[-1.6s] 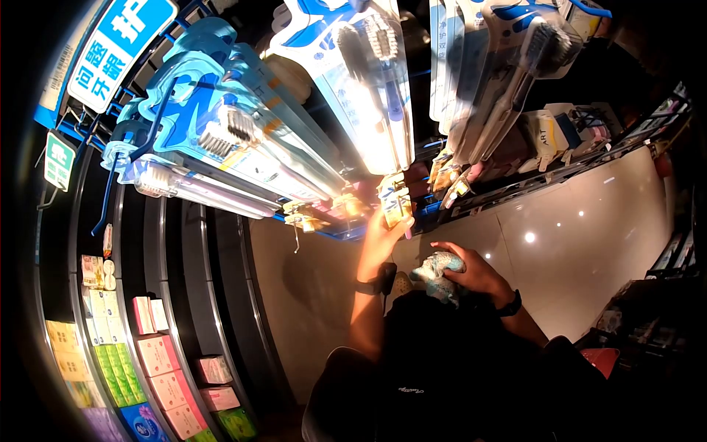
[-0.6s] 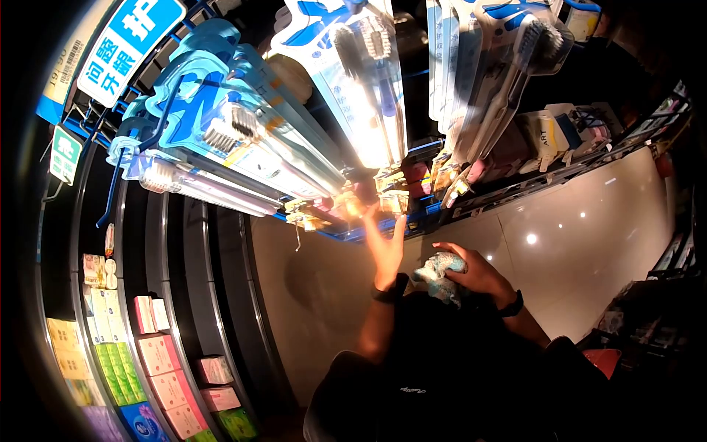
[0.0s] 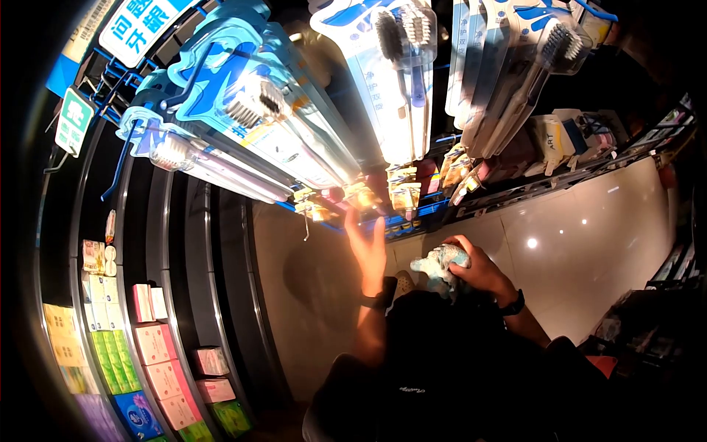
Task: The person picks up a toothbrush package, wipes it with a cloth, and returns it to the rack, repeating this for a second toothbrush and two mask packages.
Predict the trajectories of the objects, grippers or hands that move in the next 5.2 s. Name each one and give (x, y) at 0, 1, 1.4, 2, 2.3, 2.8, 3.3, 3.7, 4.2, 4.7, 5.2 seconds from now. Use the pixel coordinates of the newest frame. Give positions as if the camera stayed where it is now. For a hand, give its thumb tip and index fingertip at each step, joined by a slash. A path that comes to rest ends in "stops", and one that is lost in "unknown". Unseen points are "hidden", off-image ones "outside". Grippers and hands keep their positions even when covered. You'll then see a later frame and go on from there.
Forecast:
light blue and white cloth: (442, 269) (422, 241) (378, 281) (363, 270) (340, 278) (334, 292) (376, 332) (384, 308) (397, 266) (422, 259) (431, 249)
yellow toothbrush package: (360, 197) (368, 245) (361, 242) (345, 280) (317, 282) (317, 301) (356, 302) (355, 290) (354, 224) (360, 203) (363, 200)
left hand: (379, 220)/(353, 207) (376, 263)/(371, 262) (366, 260)/(362, 256) (367, 291)/(364, 288) (352, 294)/(349, 277) (339, 312)/(339, 299) (358, 313)/(355, 303) (361, 300)/(357, 291) (357, 243)/(356, 236) (363, 218)/(359, 214) (341, 240)/(333, 239)
right hand: (450, 266)/(447, 242) (432, 251)/(422, 237) (378, 291)/(377, 252) (353, 323)/(354, 283) (356, 327)/(341, 292) (354, 308)/(335, 284) (380, 328)/(377, 299) (377, 309)/(382, 280) (414, 274)/(418, 246) (436, 270)/(444, 241) (444, 260)/(451, 233)

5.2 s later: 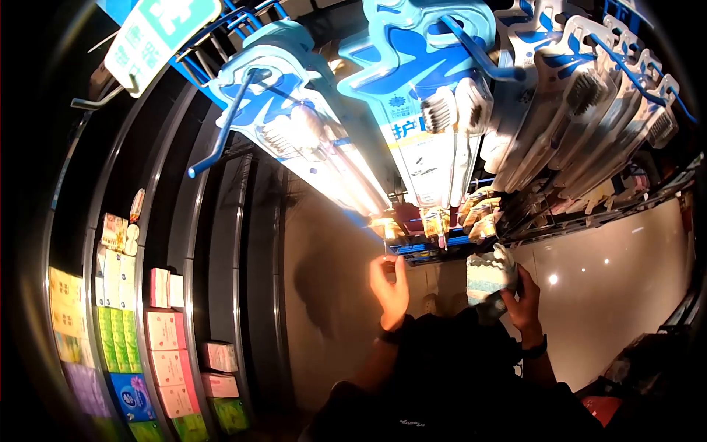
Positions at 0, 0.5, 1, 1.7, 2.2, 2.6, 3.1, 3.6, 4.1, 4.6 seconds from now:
light blue and white cloth: (490, 278) (485, 278) (485, 283) (481, 291) (426, 317) (397, 307) (372, 337) (451, 317) (461, 321) (467, 325)
yellow toothbrush package: (387, 228) (387, 228) (390, 243) (476, 310) (405, 325) (371, 313) (362, 309) (378, 275) (382, 240) (388, 225)
left hand: (402, 260)/(393, 258) (407, 245)/(387, 240) (412, 259)/(401, 246) (461, 316)/(458, 308) (405, 329)/(407, 321) (372, 320)/(372, 312) (353, 327)/(351, 317) (377, 290)/(379, 285) (384, 263)/(384, 262) (398, 251)/(390, 239)
right hand: (502, 290)/(510, 264) (499, 286)/(501, 260) (498, 287)/(497, 259) (491, 308)/(497, 281) (425, 333)/(427, 311) (400, 325)/(408, 298) (375, 333)/(383, 310) (453, 330)/(475, 314) (465, 334)/(486, 313) (469, 339)/(493, 318)

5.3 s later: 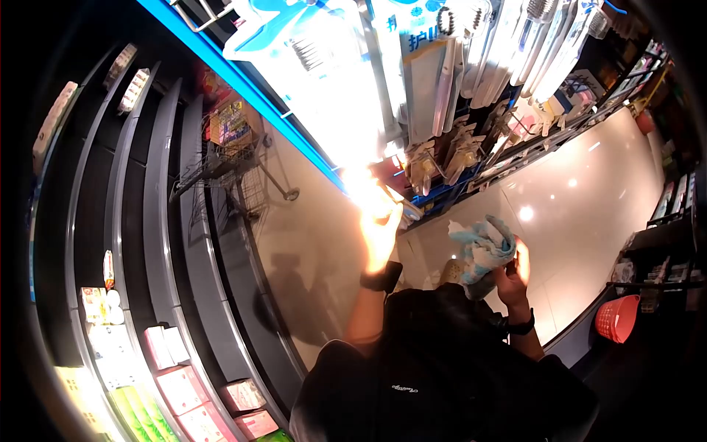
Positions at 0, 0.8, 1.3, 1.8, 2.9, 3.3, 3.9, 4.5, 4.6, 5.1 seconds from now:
light blue and white cloth: (483, 252) (471, 246) (466, 244) (429, 257) (451, 260) (468, 260) (466, 255) (462, 251) (464, 250) (471, 248)
yellow toothbrush package: (378, 197) (363, 207) (361, 212) (370, 235) (347, 223) (364, 205) (369, 198) (364, 203) (363, 207) (377, 206)
left hand: (400, 209)/(387, 201) (371, 233)/(349, 216) (382, 236)/(366, 219) (388, 258)/(379, 258) (358, 231)/(348, 224) (376, 217)/(368, 208) (375, 210)/(367, 199) (376, 218)/(364, 214) (373, 221)/(362, 218) (394, 221)/(383, 214)
right hand: (491, 262)/(506, 234) (482, 256)/(493, 227) (478, 254)/(487, 224) (437, 272)/(441, 241) (463, 275)/(464, 249) (479, 273)/(486, 245) (477, 269)/(482, 242) (475, 264)/(478, 235) (476, 263)/(481, 235) (483, 260)/(487, 233)

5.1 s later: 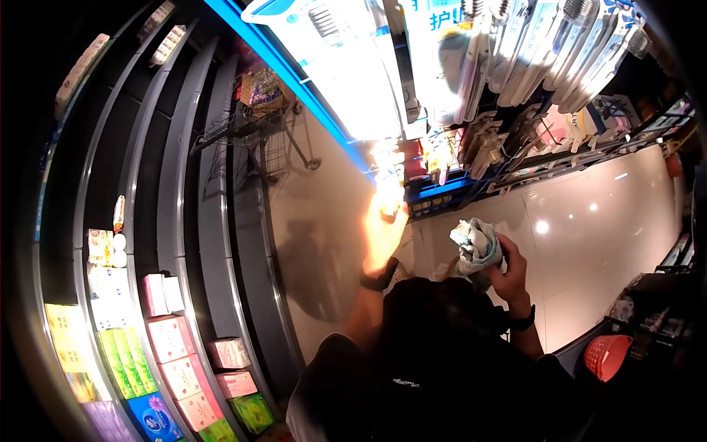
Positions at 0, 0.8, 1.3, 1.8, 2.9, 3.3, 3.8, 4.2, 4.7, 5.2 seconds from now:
light blue and white cloth: (476, 246) (531, 248) (557, 260) (582, 242) (617, 176) (628, 157) (632, 143) (629, 132) (628, 125) (629, 125)
yellow toothbrush package: (389, 186) (397, 172) (397, 172) (397, 172) hidden hidden hidden hidden hidden hidden
blue KN95 mask package: hidden hidden hidden hidden (613, 20) (613, 20) (613, 17) (628, 29) stops
left hand: (404, 205)/(395, 195) (419, 195)/(392, 184) (465, 207)/(452, 195) (508, 206)/(506, 200) (584, 132)/(582, 126) (605, 78)/(600, 64) (617, 46)/(606, 29) (629, 47)/(621, 37) (628, 48)/(622, 39) (628, 54)/(621, 46)
right hand: (486, 262)/(495, 235) (536, 262)/(547, 237) (559, 270)/(572, 248) (586, 252)/(595, 233) (622, 186)/(623, 170) (634, 164)/(632, 149) (637, 149)/(634, 135) (636, 139)/(630, 125) (635, 131)/(628, 119) (636, 131)/(630, 119)

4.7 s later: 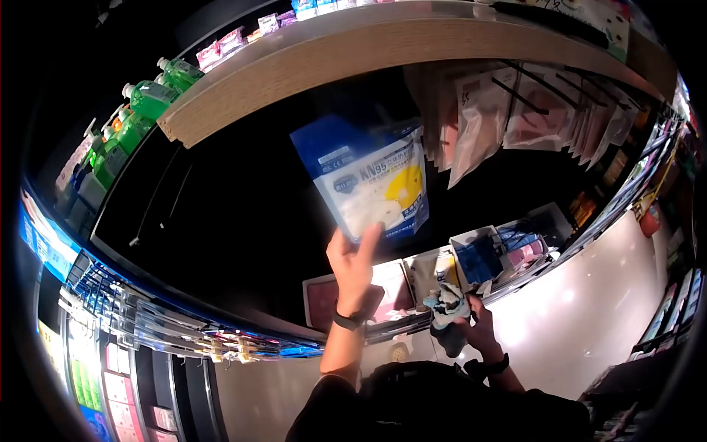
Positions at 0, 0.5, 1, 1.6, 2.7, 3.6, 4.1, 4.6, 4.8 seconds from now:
light blue and white cloth: (449, 311) (451, 309) (451, 318) (459, 334) (481, 324) (461, 350) (473, 331) (449, 291) (467, 277)
blue KN95 mask package: (370, 180) (364, 193) (378, 208) (388, 230) (463, 320) (464, 309) (447, 318) (472, 325) (477, 323)
left hand: (377, 227)/(366, 214) (371, 240)/(361, 229) (385, 266)/(373, 252) (395, 296)/(379, 280) (449, 354)/(447, 346) (439, 343)/(442, 335) (452, 334)/(444, 307) (466, 355)/(454, 308) (472, 357)/(456, 309)
right hand: (455, 321)/(463, 295) (458, 319)/(466, 295) (458, 329)/(464, 305) (468, 342)/(472, 318) (483, 316)/(489, 301) (474, 348)/(473, 340) (469, 331)/(464, 313) (466, 318)/(460, 301) (481, 313)/(476, 295)

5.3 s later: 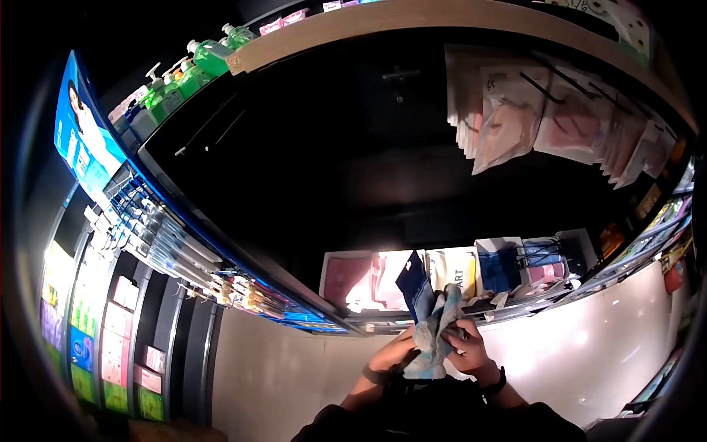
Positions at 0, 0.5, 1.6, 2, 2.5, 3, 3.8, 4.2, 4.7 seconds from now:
light blue and white cloth: (434, 337) (437, 342) (469, 274) (477, 291) (478, 288) (472, 295) (493, 296) (531, 284) (565, 280)
blue KN95 mask package: (418, 293) (418, 287) (390, 208) (409, 188) (419, 176) (400, 141) (392, 136) stops
left hand: (427, 340)/(436, 325) (427, 330)/(427, 301) (382, 249)/(377, 223) (395, 233)/(391, 201) (407, 219)/(399, 191) (405, 164)/(394, 152) (406, 183)/(376, 168) (439, 192)/(426, 174) (502, 170)/(485, 153)
right hand: (448, 348)/(439, 333) (443, 350)/(441, 340) (472, 274)/(483, 255) (481, 283)/(491, 261) (484, 284)/(497, 263) (479, 298)/(488, 282) (496, 293)/(508, 280) (531, 284)/(542, 271) (570, 279)/(572, 267)

